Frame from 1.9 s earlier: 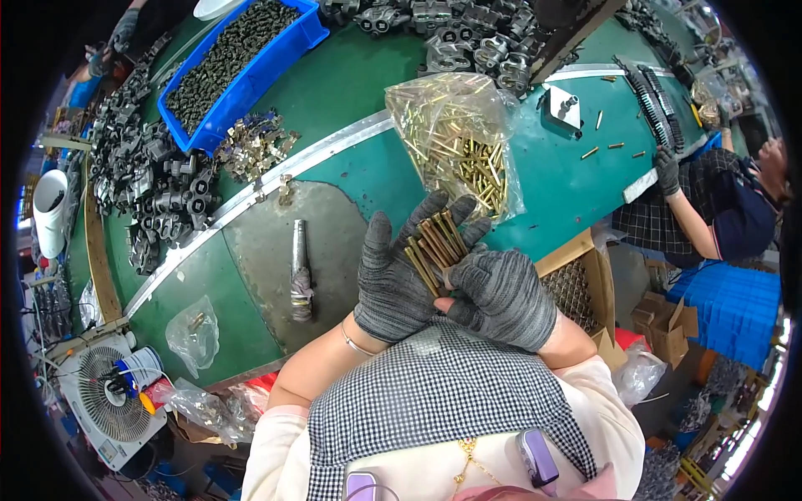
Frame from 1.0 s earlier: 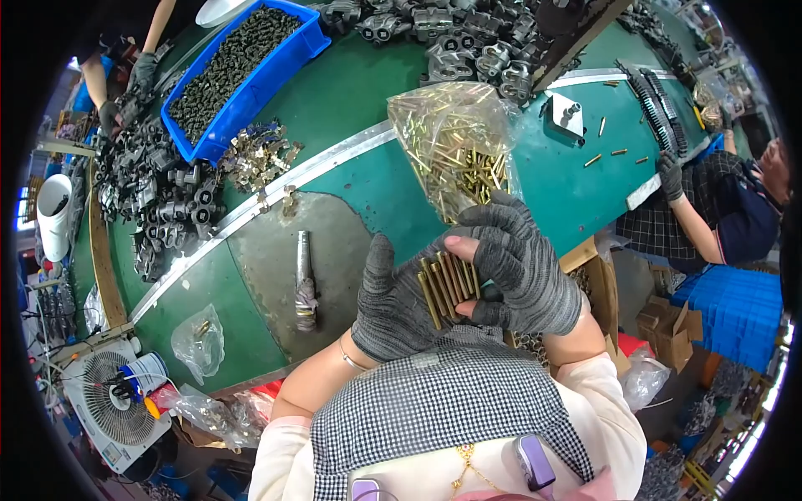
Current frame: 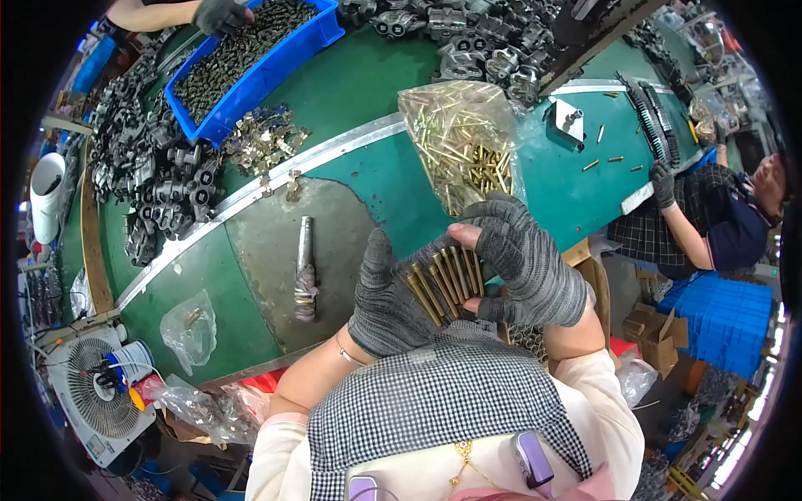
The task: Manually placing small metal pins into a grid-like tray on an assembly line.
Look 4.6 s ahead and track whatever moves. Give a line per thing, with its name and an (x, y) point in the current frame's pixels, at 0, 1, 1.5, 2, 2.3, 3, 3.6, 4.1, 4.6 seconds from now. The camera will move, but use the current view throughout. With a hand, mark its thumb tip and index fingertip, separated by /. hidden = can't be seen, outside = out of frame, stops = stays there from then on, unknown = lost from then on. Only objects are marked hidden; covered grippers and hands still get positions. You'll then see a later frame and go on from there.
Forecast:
bunch of brass pins: (445, 283) (404, 303) (402, 319) (397, 307) (394, 309) (395, 300) (390, 304) (394, 304) (384, 305)
left hand: (363, 230)/(462, 231) (329, 242)/(431, 234) (336, 240)/(409, 228) (344, 239)/(390, 227) (342, 238)/(382, 226) (334, 237)/(398, 227) (329, 239)/(395, 227) (332, 234)/(405, 227) (321, 239)/(388, 235)
right hand: (468, 303)/(451, 226) (432, 327)/(401, 252) (408, 349)/(356, 288) (415, 336)/(356, 270) (421, 332)/(349, 273) (410, 330)/(363, 258) (424, 335)/(355, 261) (424, 326)/(357, 258) (416, 327)/(347, 258)

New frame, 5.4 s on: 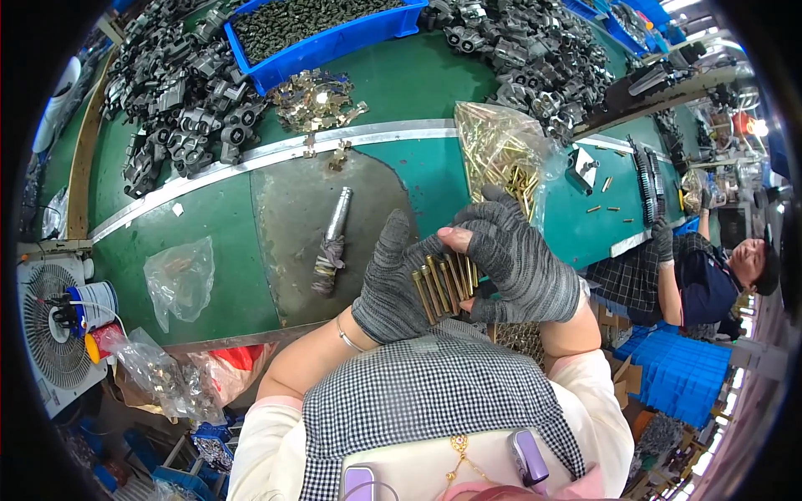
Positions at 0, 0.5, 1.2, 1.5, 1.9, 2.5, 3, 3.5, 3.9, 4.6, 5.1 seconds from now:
bunch of brass pins: (444, 286) (436, 289) (427, 293) (428, 289) (430, 287) (428, 295) (419, 289) (320, 313) (271, 349) (325, 310) (349, 292)
left hand: (386, 215)/(466, 224) (383, 207)/(459, 209) (381, 206)/(455, 212) (385, 208)/(453, 211) (372, 210)/(444, 200) (377, 209)/(453, 209) (367, 209)/(443, 207) (266, 285)/(314, 259) (219, 345)/(242, 304) (253, 274)/(303, 232) (281, 250)/(358, 221)
right hand: (464, 305)/(439, 230) (448, 319)/(414, 246) (439, 325)/(399, 250) (433, 323)/(399, 244) (447, 312)/(415, 237) (437, 322)/(397, 250) (428, 320)/(389, 242) (311, 350)/(239, 305) (203, 282)/(175, 247) (350, 329)/(278, 280) (382, 312)/(330, 249)

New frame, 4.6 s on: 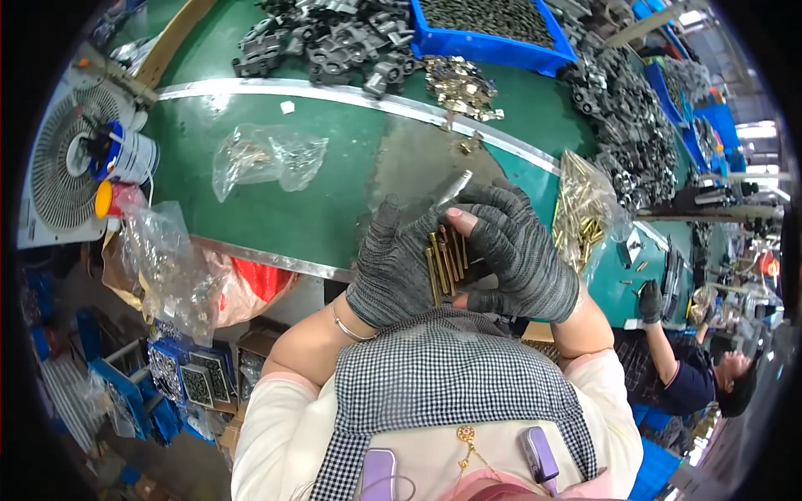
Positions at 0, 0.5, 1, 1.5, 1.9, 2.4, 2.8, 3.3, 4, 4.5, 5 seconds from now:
bunch of brass pins: (446, 262) (477, 254) (438, 253) (371, 261) (447, 252) (481, 260) (478, 264) (473, 265) (472, 254) (473, 255) (474, 262)
brass pin: hidden (496, 252) (473, 238) hidden hidden hidden hidden hidden hidden hidden hidden
left hand: (373, 200)/(441, 187) (429, 191)/(492, 202) (395, 194)/(468, 194) (339, 218)/(395, 202) (412, 191)/(481, 203) (447, 190)/(518, 213) (438, 193)/(500, 207) (422, 211)/(461, 188) (443, 186)/(505, 200) (443, 188)/(512, 205) (436, 193)/(514, 208)
right hand: (462, 288)/(445, 211) (495, 283)/(498, 208) (472, 267)/(475, 185) (377, 199)/(362, 148) (469, 278)/(464, 209) (498, 290)/(498, 219) (481, 294)/(471, 218) (477, 295)/(459, 217) (496, 284)/(499, 194) (502, 286)/(511, 205) (499, 291)/(507, 212)

